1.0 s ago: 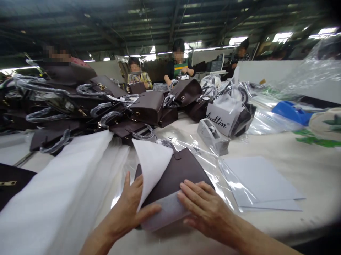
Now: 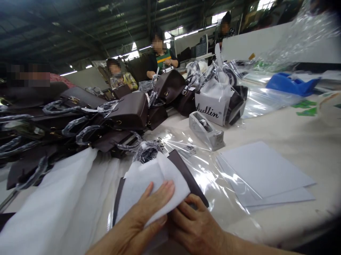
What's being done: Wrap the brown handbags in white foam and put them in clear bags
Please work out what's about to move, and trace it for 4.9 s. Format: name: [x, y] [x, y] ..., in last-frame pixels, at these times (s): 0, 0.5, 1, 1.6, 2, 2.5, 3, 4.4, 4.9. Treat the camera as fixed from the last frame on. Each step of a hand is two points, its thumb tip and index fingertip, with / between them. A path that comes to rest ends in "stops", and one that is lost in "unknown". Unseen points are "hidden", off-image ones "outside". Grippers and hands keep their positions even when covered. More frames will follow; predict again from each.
dark brown handbag: [160, 195] [153, 203] [157, 199] [158, 198] [157, 206] [156, 207] [156, 206] hidden hidden
white foam wrap sheet: [152, 188] [149, 198] [157, 197] [159, 196] [155, 205] [156, 206] [153, 206] hidden hidden
strip of clear tape: hidden hidden hidden hidden hidden hidden hidden [212, 129] [222, 140]
left hand: [157, 217]/[169, 189] [165, 224]/[174, 199] [171, 223]/[183, 197] [171, 226]/[190, 209] [185, 220]/[189, 207] [189, 228]/[197, 215] [186, 232]/[195, 215] unknown
right hand: [169, 228]/[164, 222] [178, 220]/[175, 199] [183, 199]/[183, 197] [185, 192]/[188, 190] [186, 190]/[183, 181] [188, 188]/[181, 167] [203, 199]/[198, 187] [212, 122]/[212, 125] [223, 140]/[229, 141]

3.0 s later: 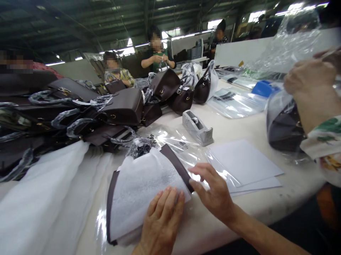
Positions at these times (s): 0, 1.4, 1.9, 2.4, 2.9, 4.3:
dark brown handbag: [149, 191] hidden hidden [143, 186] [142, 193] [146, 188]
strip of clear tape: hidden [203, 126] [211, 135] [210, 139] [174, 200] hidden
right hand: [192, 182]/[188, 172] [203, 119]/[203, 123] [212, 135]/[217, 137] [209, 141]/[214, 145] [173, 197]/[180, 206] [190, 196]/[188, 196]

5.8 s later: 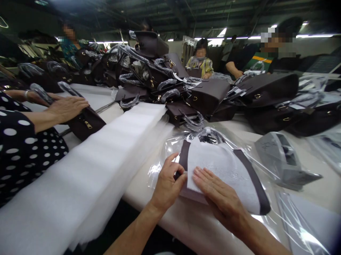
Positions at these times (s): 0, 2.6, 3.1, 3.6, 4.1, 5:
dark brown handbag: [221, 174] hidden [216, 169] [213, 170] [214, 171] [215, 172]
white foam wrap sheet: [220, 174] hidden [216, 169] [213, 170] [214, 171] [215, 172]
strip of clear tape: hidden [314, 178] [292, 180] [189, 190] [189, 201] [194, 200]
right hand: [208, 190]/[195, 178] [318, 174]/[315, 179] [295, 184]/[291, 188] [193, 186]/[190, 195] [193, 196]/[194, 196] [191, 210]/[184, 200]

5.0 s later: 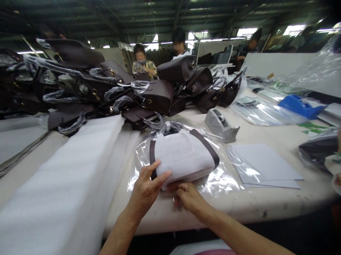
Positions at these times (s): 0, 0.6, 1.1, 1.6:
dark brown handbag: [182, 157] [177, 157] [185, 161] [195, 168]
white foam wrap sheet: [182, 157] [177, 157] [184, 161] [195, 168]
right hand: [175, 200]/[167, 196] [183, 152]/[177, 150] [169, 121]/[173, 126] [198, 124]/[203, 132]

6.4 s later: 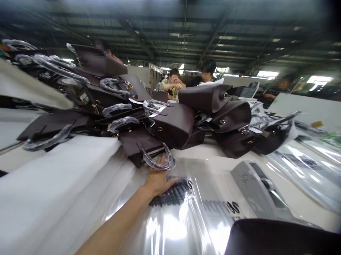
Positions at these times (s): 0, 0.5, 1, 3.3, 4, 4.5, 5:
clear plastic bag with black lettering: [184, 212] [173, 220] outside outside stops
left hand: [177, 181]/[174, 168] [181, 178]/[180, 166] outside/[194, 246] [266, 233]/[216, 213] [252, 220]/[219, 204] [251, 217]/[226, 197] unknown

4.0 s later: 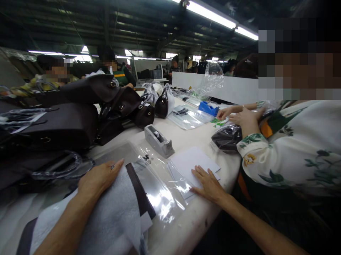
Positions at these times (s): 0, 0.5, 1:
dark brown handbag: [96, 216] [95, 224] outside
white foam wrap sheet: [96, 216] [95, 224] outside
white card sheet: [193, 166] [194, 174] [194, 160]
left hand: [123, 161]/[117, 167] [113, 161]/[109, 160] [112, 207]/[140, 191]
right hand: [191, 188]/[191, 170] [201, 206]/[197, 194] [206, 178]/[200, 165]

